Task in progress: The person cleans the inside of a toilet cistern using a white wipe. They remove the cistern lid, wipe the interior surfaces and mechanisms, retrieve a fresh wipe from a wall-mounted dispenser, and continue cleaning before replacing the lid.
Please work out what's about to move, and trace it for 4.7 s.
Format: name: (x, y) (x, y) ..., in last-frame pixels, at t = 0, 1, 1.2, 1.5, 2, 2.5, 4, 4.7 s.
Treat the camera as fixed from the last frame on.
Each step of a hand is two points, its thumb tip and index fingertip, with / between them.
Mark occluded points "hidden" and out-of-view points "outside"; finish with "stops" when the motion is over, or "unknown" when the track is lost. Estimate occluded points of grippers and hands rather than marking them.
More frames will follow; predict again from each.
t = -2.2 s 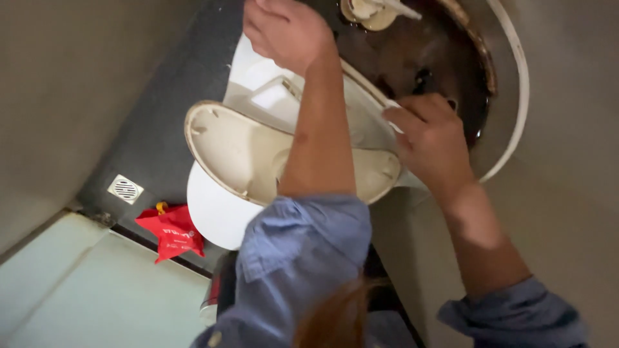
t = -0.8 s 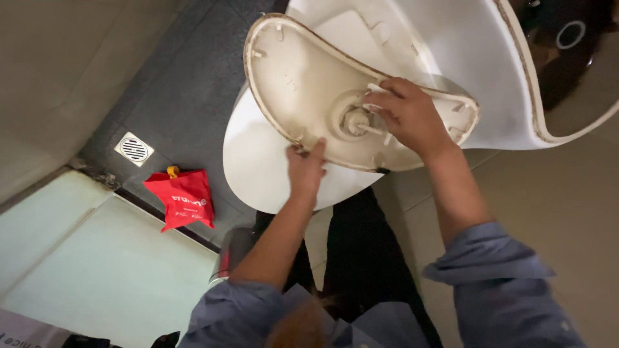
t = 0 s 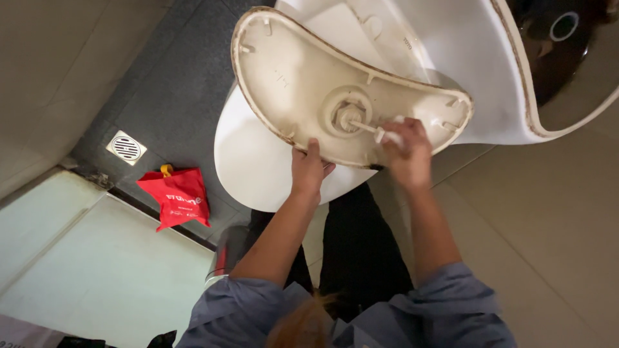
white cistern lid with chrome button: (343, 108) (342, 109) (342, 109) (341, 107) (341, 108) (345, 107) (331, 98) (347, 102)
crumpled white wipe: (392, 134) (372, 128) (365, 134) (360, 141) (347, 145) (322, 138) (337, 99) (386, 142)
left hand: (314, 139)/(312, 136) (313, 140)/(310, 135) (313, 140)/(309, 134) (313, 140)/(305, 133) (313, 140)/(306, 131) (297, 138)/(313, 138) (353, 132)/(343, 115) (356, 131)/(349, 115)
right hand: (381, 137)/(383, 124) (371, 129)/(373, 110) (364, 132)/(372, 120) (356, 138)/(367, 130) (342, 145)/(347, 136) (327, 153)/(319, 138) (347, 111)/(339, 98) (391, 138)/(387, 121)

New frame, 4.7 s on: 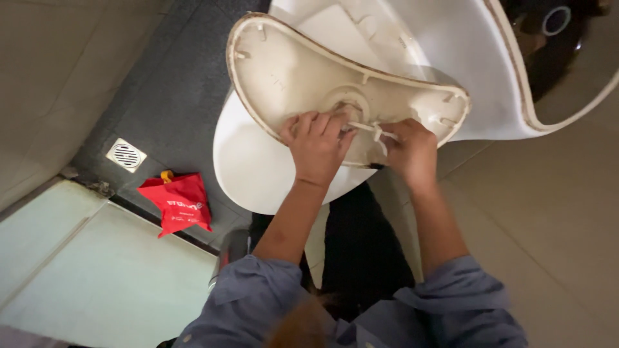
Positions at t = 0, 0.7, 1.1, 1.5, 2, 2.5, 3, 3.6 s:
white cistern lid with chrome button: (343, 102) (341, 105) (340, 104) (340, 107) (343, 106) (346, 105) (353, 139) (512, 23)
crumpled white wipe: (384, 140) (408, 154) (399, 167) (417, 173) (434, 146) (448, 147) (496, 157) (575, 172)
left hand: (354, 130)/(346, 115) (352, 131)/(345, 115) (349, 142)/(341, 115) (293, 165)/(298, 135) (246, 97)/(251, 64) (247, 95)/(253, 94) (228, 128)/(240, 115) outside
right hand: (388, 136)/(384, 119) (407, 156)/(407, 144) (402, 170)/(399, 161) (402, 167)/(415, 169) (422, 152)/(419, 140) (426, 143)/(423, 140) (461, 184)/(456, 176) (612, 133)/(575, 116)

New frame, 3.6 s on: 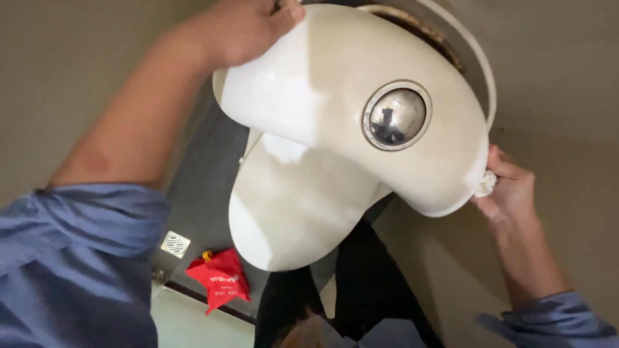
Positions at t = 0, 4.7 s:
white cistern lid with chrome button: (368, 108) (403, 68)
left hand: (297, 15)/(290, 22) (311, 17)/(287, 13)
right hand: (495, 149)/(469, 142) (519, 87)/(498, 86)

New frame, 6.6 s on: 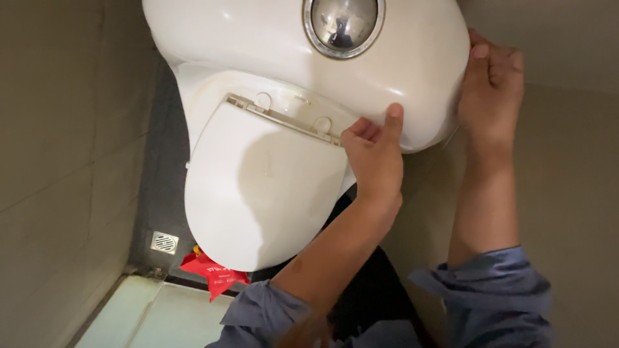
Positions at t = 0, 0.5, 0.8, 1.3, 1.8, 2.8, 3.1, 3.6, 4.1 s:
crumpled white wipe: hidden (472, 89) outside hidden hidden hidden (346, 7) (313, 74) hidden
left hand: (395, 110)/(370, 119) (348, 84)/(270, 18) (352, 83)/outside (352, 82)/outside (347, 93)/outside (342, 100)/outside (340, 98)/outside (321, 103)/outside (309, 20)/outside
right hand: (482, 47)/(469, 36) (444, 89)/(488, 71) (350, 9)/outside (348, 24)/(324, 5) (342, 28)/(318, 18) (335, 35)/(309, 27) (376, 21)/(352, 13) (340, 98)/(315, 87) (286, 98)/(270, 91)

